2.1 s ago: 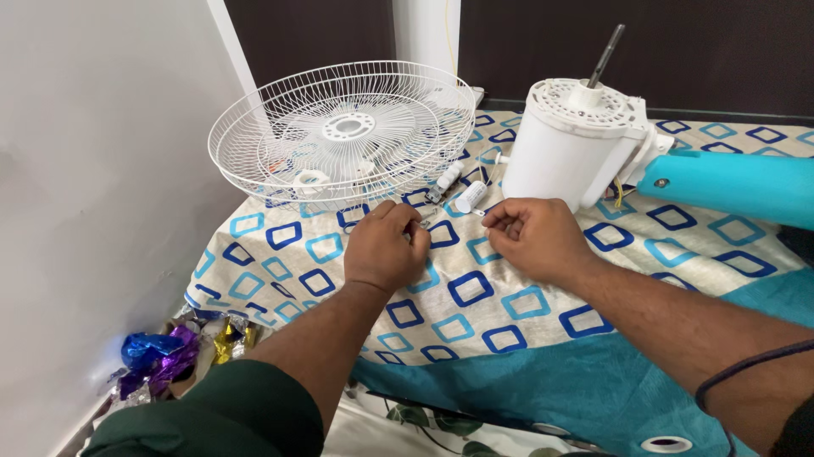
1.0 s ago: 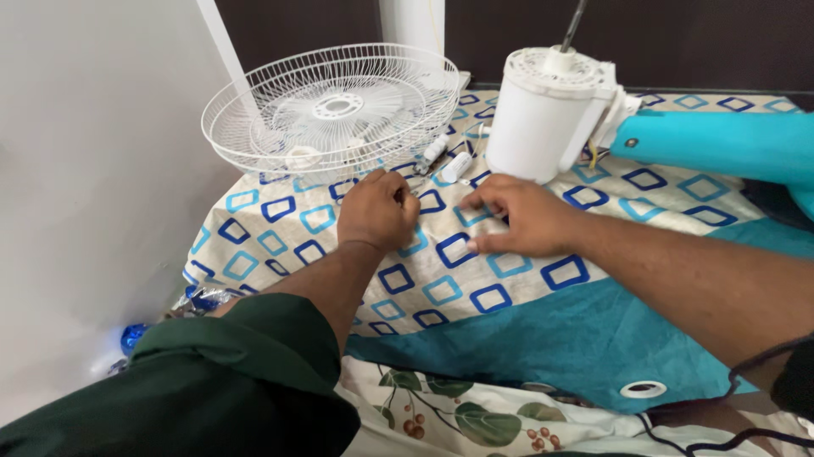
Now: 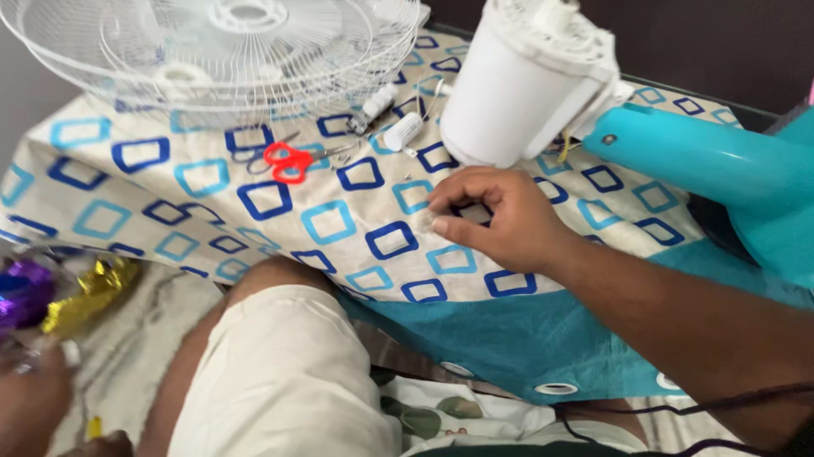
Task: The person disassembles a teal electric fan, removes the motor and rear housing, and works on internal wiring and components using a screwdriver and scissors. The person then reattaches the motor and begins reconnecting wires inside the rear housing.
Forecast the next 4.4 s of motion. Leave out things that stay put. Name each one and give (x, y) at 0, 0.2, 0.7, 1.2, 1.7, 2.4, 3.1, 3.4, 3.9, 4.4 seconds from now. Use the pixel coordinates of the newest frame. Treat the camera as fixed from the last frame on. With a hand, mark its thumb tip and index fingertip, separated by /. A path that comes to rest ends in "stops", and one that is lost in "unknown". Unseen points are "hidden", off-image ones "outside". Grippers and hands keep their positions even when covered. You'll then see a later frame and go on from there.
yellow screwdriver: (94, 428) (94, 428) (94, 428) (108, 417) (123, 406) (129, 332) (140, 186) (402, 151) (532, 177) (698, 208)
left hand: (111, 357)/(99, 368) (112, 407)/(103, 421) (140, 366)/(142, 377) (126, 349)/(136, 357) (124, 314)/(138, 317) (120, 300)/(138, 300) (113, 176)/(153, 179) (405, 109)/(422, 148) (547, 179)/(524, 162) (452, 166)/(444, 158)
right hand: (439, 230)/(435, 215) (436, 226)/(430, 206) (423, 235)/(419, 201) (426, 250)/(424, 209) (428, 248)/(434, 212) (448, 245)/(457, 213) (526, 233)/(509, 212) (554, 215)/(517, 207) (540, 205)/(524, 205) (674, 236)/(670, 203)

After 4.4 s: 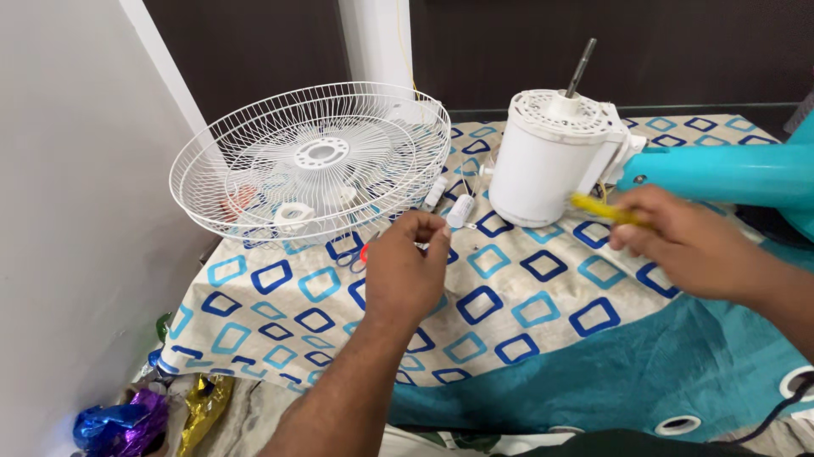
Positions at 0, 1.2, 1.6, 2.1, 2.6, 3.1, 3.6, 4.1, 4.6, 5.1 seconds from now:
yellow screwdriver: (616, 213) (515, 229) (521, 231) (528, 232) (535, 234) stops
small silver screw: (398, 250) (398, 250) (416, 241) (438, 230) (429, 237) (427, 233) (433, 230) (440, 227) (542, 225) (577, 187)
left hand: (447, 230)/(441, 226) (425, 258)/(413, 243) (424, 256)/(408, 236) (419, 251)/(404, 233) (417, 252)/(403, 227) (419, 252)/(405, 232) (418, 253)/(409, 244) (419, 253)/(406, 239) (424, 256)/(413, 236) (552, 205)/(545, 184)
right hand: (616, 233)/(609, 210) (502, 249)/(498, 226) (473, 248)/(468, 240) (445, 232)/(451, 206) (438, 247)/(425, 214) (438, 246)/(437, 230) (426, 253)/(413, 238) (442, 231)/(440, 228) (547, 229)/(556, 230) (694, 164)/(689, 160)

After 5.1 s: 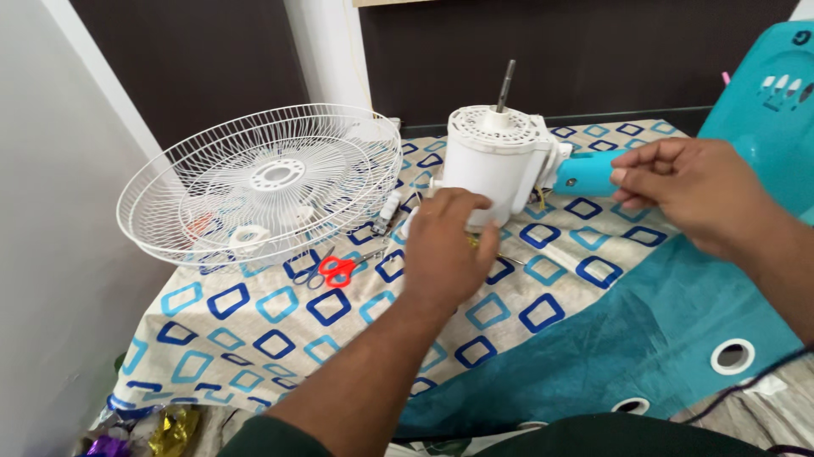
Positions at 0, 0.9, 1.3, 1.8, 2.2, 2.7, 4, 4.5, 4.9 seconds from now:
small silver screw: (521, 204) (570, 137) (566, 143) (568, 147) (569, 143) hidden hidden hidden hidden
left hand: (494, 225)/(486, 206) (541, 169)/(534, 154) stops
right hand: (620, 176)/(616, 172) (578, 135)/(568, 135) (569, 138)/(559, 143) (574, 140)/(565, 145) (574, 139)/(568, 141) (573, 140)/(570, 133) (571, 142)/(570, 130) (574, 141)/(569, 139) (573, 141)/(564, 138)

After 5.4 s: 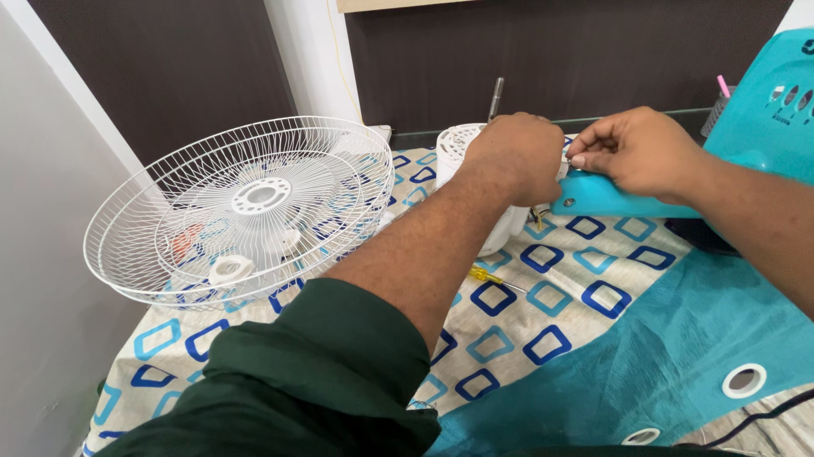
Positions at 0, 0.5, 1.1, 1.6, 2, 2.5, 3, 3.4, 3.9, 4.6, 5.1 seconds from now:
left hand: (546, 195)/(537, 173) (546, 197)/(534, 173) (544, 195)/(536, 173) (554, 184)/(541, 168) (549, 178)/(543, 161) (547, 184)/(543, 167) (548, 182)/(544, 165) (547, 187)/(544, 159) (543, 187)/(546, 152) (539, 180)/(536, 154) (545, 184)/(542, 149)
right hand: (578, 162)/(570, 159) (572, 162)/(567, 160) (576, 162)/(566, 157) (574, 161)/(568, 159) (575, 162)/(562, 155) (570, 161)/(563, 161) (573, 166)/(573, 161) (585, 142)/(577, 140) (576, 166)/(582, 155) (510, 246)/(516, 245) (531, 257)/(527, 249)

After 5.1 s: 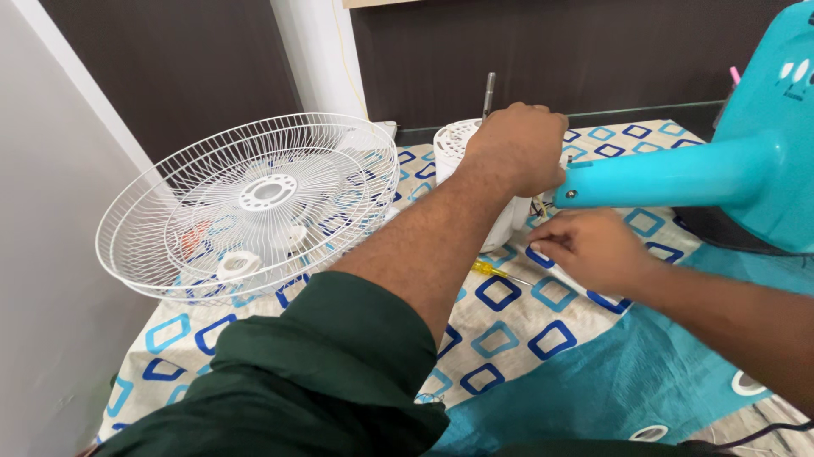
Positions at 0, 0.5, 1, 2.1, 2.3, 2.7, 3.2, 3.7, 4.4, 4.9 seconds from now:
left hand: (553, 176)/(550, 141) (559, 181)/(553, 150) (558, 178)/(550, 152) stops
right hand: (539, 250)/(535, 242) (594, 140)/(595, 127) (583, 151)/(577, 142) (582, 159)/(575, 146) (578, 156)/(574, 145) (581, 151)/(580, 127) (577, 148)/(580, 123) (580, 144)/(583, 111) (578, 144)/(583, 107) (576, 147)/(572, 126)

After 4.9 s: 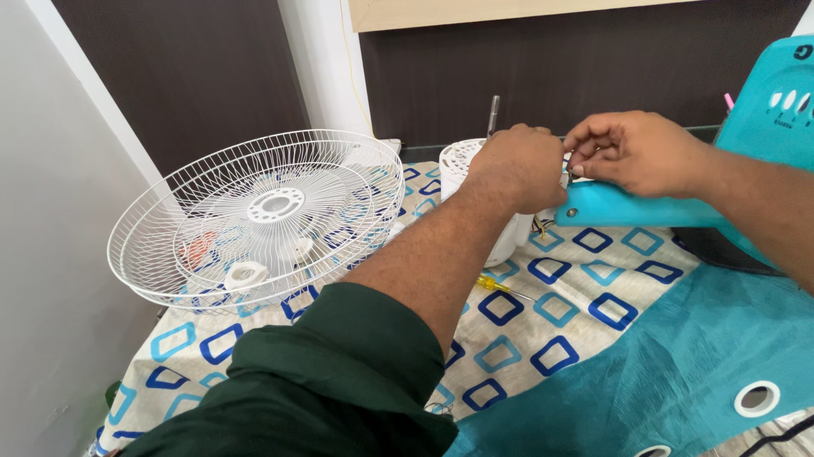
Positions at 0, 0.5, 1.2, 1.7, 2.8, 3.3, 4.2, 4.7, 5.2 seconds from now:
teal fan body with white motor: (639, 209) (639, 209) (639, 209) (639, 209) (639, 209) (639, 209) (652, 210) (652, 208) (629, 184)
left hand: (557, 201)/(544, 176) (557, 200)/(544, 177) (557, 209)/(556, 179) (585, 222)/(606, 187) (388, 311)/(386, 311) (465, 254)/(415, 223) (535, 228)/(423, 176) (525, 203)/(458, 153) (507, 165)/(476, 113)
right hand: (574, 169)/(569, 149) (572, 180)/(572, 170) (649, 197)/(645, 196) (613, 238)/(605, 245) (539, 258)/(532, 270) (693, 254)/(692, 253) (760, 221)/(780, 203) (769, 232)/(796, 213) (701, 244)/(716, 243)

